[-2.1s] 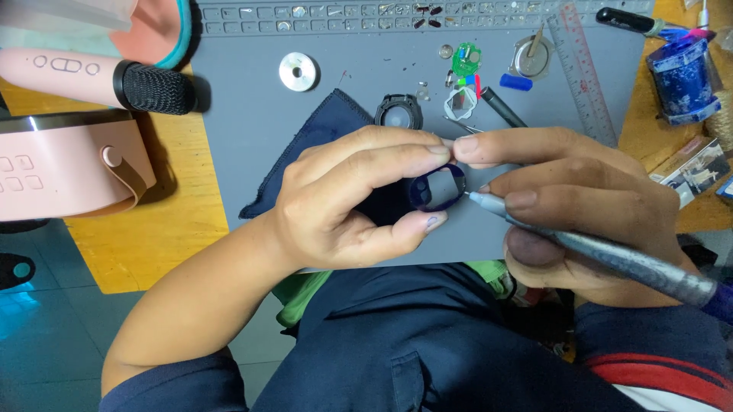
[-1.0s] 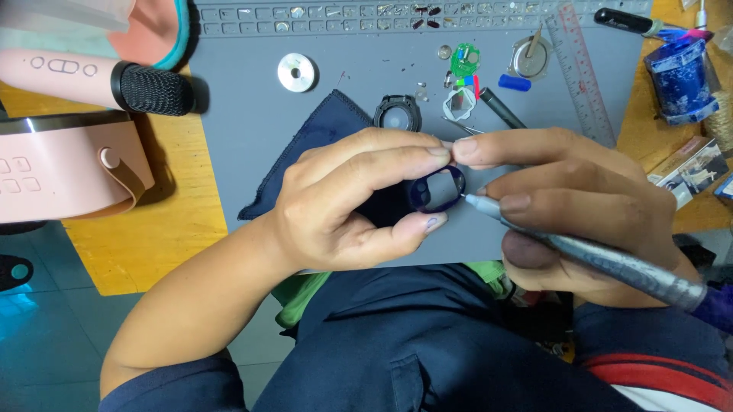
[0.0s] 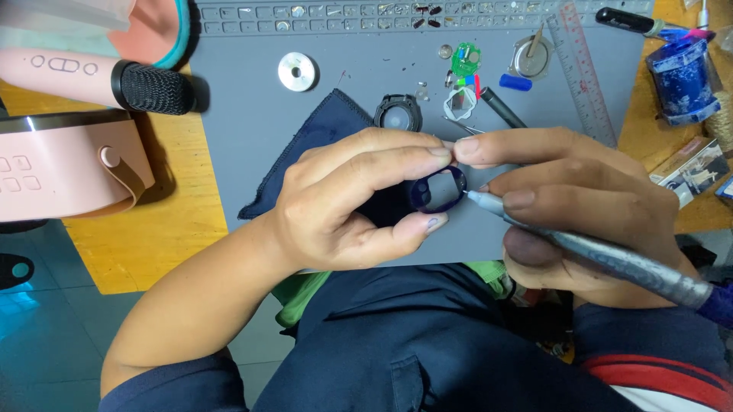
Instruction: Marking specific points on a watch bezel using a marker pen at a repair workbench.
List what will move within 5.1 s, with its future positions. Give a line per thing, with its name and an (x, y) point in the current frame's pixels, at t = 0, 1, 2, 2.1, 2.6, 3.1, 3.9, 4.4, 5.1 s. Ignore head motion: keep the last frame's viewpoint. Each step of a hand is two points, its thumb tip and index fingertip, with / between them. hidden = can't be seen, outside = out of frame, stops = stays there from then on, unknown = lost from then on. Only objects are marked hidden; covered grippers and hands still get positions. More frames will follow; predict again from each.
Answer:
translucent blue marker cap with clip: (719, 304) (723, 307) (718, 311) (720, 312) (721, 306) (726, 309) (727, 316) (722, 320) (721, 314)

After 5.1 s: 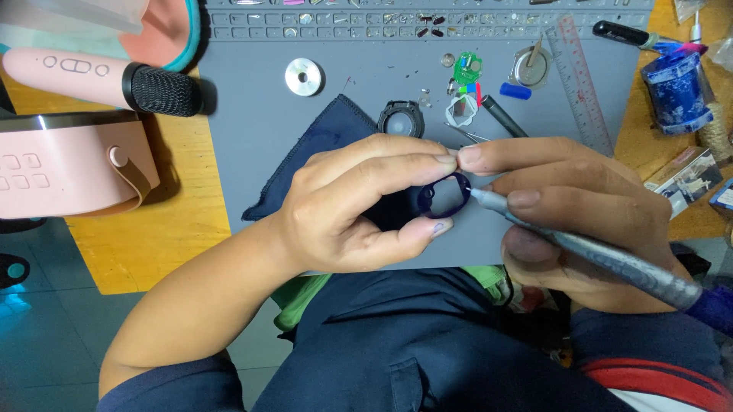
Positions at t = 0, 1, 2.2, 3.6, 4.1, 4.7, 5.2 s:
dark blue watch bezel ring: (442, 195) (443, 194) (443, 194) (447, 197) (381, 131) (368, 123) (410, 198)
silver twin-tip marker pen: (600, 253) (597, 256) (596, 249) (609, 247) (587, 154) (505, 100) (573, 158)
small blue marker cap: (515, 92) (515, 92) (515, 92) (515, 92) hidden hidden (455, 152)
translucent blue marker cap with clip: (712, 308) (710, 310) (708, 305) (717, 305) (586, 255) (499, 152) (560, 248)
left hand: (443, 218)/(441, 164) (443, 218)/(441, 164) (442, 219)/(442, 163) (446, 221)/(444, 168) (395, 158)/(369, 101) (383, 152)/(355, 95) (401, 228)/(428, 173)
right hand: (512, 240)/(519, 206) (507, 245)/(512, 205) (507, 238)/(514, 205) (526, 228)/(532, 194) (549, 132)/(553, 96) (556, 118)/(496, 83) (469, 160)/(545, 142)

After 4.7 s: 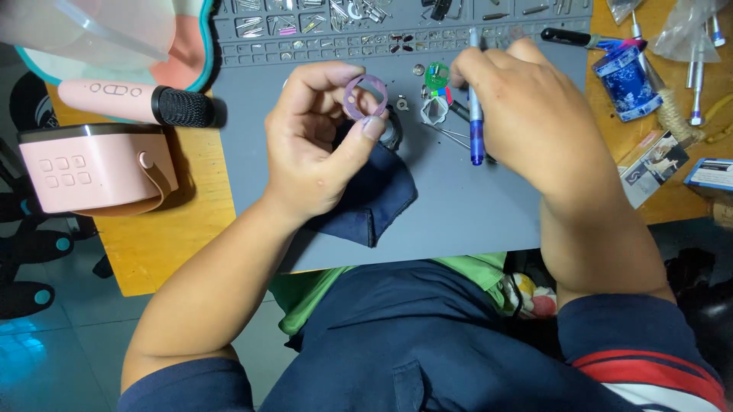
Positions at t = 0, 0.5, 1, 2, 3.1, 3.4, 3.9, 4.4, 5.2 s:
dark blue watch bezel ring: (365, 98) (398, 154) (391, 154) (389, 147) (391, 153) (394, 151) (398, 151) (401, 145) (417, 128)
silver twin-tip marker pen: (475, 97) (513, 113) (556, 120) (444, 206) (528, 116) (533, 120) (524, 112) (596, 119) (559, 120)
small blue marker cap: hidden (429, 116) (415, 126) hidden hidden hidden hidden (572, 186) (655, 109)
translucent blue marker cap with clip: (476, 142) (519, 192) (674, 112) (478, 211) (527, 83) (529, 92) (518, 92) (529, 86) (529, 86)
left hand: (377, 120)/(356, 78) (392, 175)/(411, 137) (386, 176)/(400, 137) (392, 172)/(393, 127) (394, 172)/(385, 126) (398, 172)/(388, 127) (403, 171)/(391, 128) (410, 169)/(390, 124) (409, 145)/(416, 103)
right hand: (517, 108)/(467, 84) (442, 127)/(489, 100) (514, 124)/(471, 106) (422, 202)/(423, 190) (529, 115)/(530, 102) (515, 119)/(527, 98) (513, 113)/(522, 104) (587, 86)/(609, 84) (494, 133)/(490, 113)

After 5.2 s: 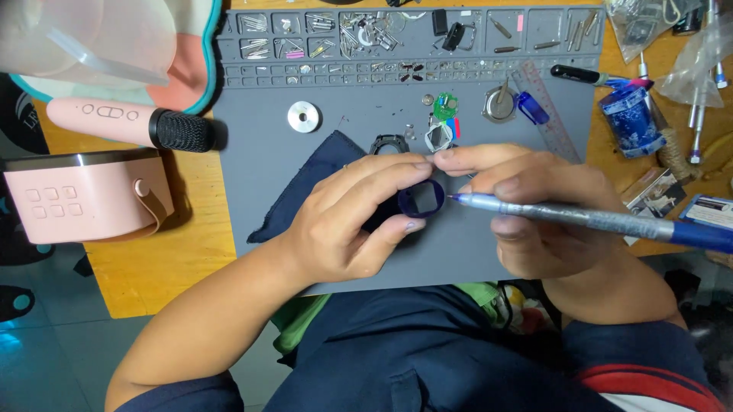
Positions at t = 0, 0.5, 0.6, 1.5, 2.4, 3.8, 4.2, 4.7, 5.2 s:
dark blue watch bezel ring: (420, 198) (419, 193) (419, 194) (421, 264) (431, 200) (415, 196) stops
silver twin-tip marker pen: (584, 217) (574, 232) (574, 236) (486, 254) (487, 221) (549, 262) (544, 257) (549, 257) (557, 256)
small blue marker cap: (703, 237) (681, 270) (681, 277) (555, 296) (470, 294) (651, 308) (645, 306) (650, 307) (656, 307)
left hand: (412, 216)/(420, 170) (411, 207)/(418, 165) (408, 211)/(421, 162) (402, 279)/(427, 261) (419, 223)/(426, 171) (404, 215)/(401, 168) stops
right hand: (509, 221)/(504, 197) (508, 229)/(512, 198) (506, 230)/(515, 201) (439, 286)/(432, 251) (418, 233)/(475, 201) (485, 251)/(472, 218) (484, 250)/(470, 233) (484, 249)/(475, 222) (488, 244)/(482, 207)

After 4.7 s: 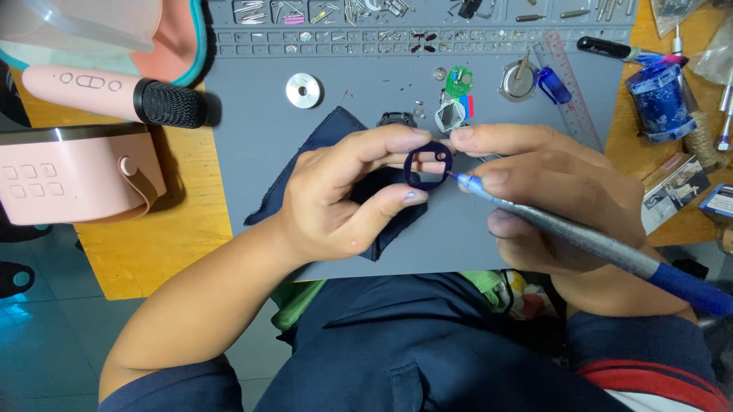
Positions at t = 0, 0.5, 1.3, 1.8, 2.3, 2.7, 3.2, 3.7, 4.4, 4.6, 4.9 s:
dark blue watch bezel ring: (427, 166) (429, 165) (432, 171) (431, 171) (431, 172) (434, 176) (435, 178) stops
silver twin-tip marker pen: (576, 233) (585, 232) (587, 231) (579, 239) (580, 246) (586, 237) (587, 243) (597, 243) (595, 239) (591, 246) (593, 245)
small blue marker cap: (694, 290) (701, 289) (704, 292) (696, 295) (700, 299) (701, 295) (702, 301) (706, 298) (712, 300) (707, 308) (712, 308)
left hand: (417, 186)/(416, 133) (417, 187)/(416, 135) (421, 191)/(420, 141) (419, 192)/(419, 142) (418, 192)/(416, 140) (421, 196)/(424, 144) (422, 197)/(426, 148) (419, 197)/(425, 148) (425, 199)/(428, 150) stops
right hand: (501, 223)/(493, 194) (506, 219)/(502, 178) (508, 215)/(503, 176) (498, 225)/(491, 186) (502, 238)/(498, 197) (504, 219)/(500, 182) (502, 227)/(500, 187) (499, 226)/(497, 186) (512, 220)/(506, 180) (508, 225)/(503, 189) (507, 219)/(502, 183)

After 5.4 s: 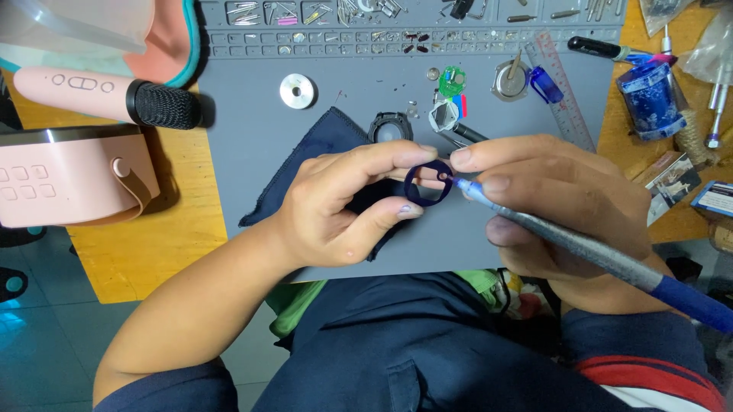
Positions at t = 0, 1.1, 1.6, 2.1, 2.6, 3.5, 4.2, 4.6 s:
small blue marker cap: (694, 303) (683, 311) (683, 311) (684, 314) (690, 308) (690, 310) (686, 302) (690, 296)
right hand: (494, 224)/(493, 187) (487, 230)/(487, 191) (488, 235)/(485, 192) (490, 238)/(486, 194) (492, 219)/(490, 182) (494, 232)/(493, 193) (489, 239)/(484, 198) (495, 235)/(489, 200)

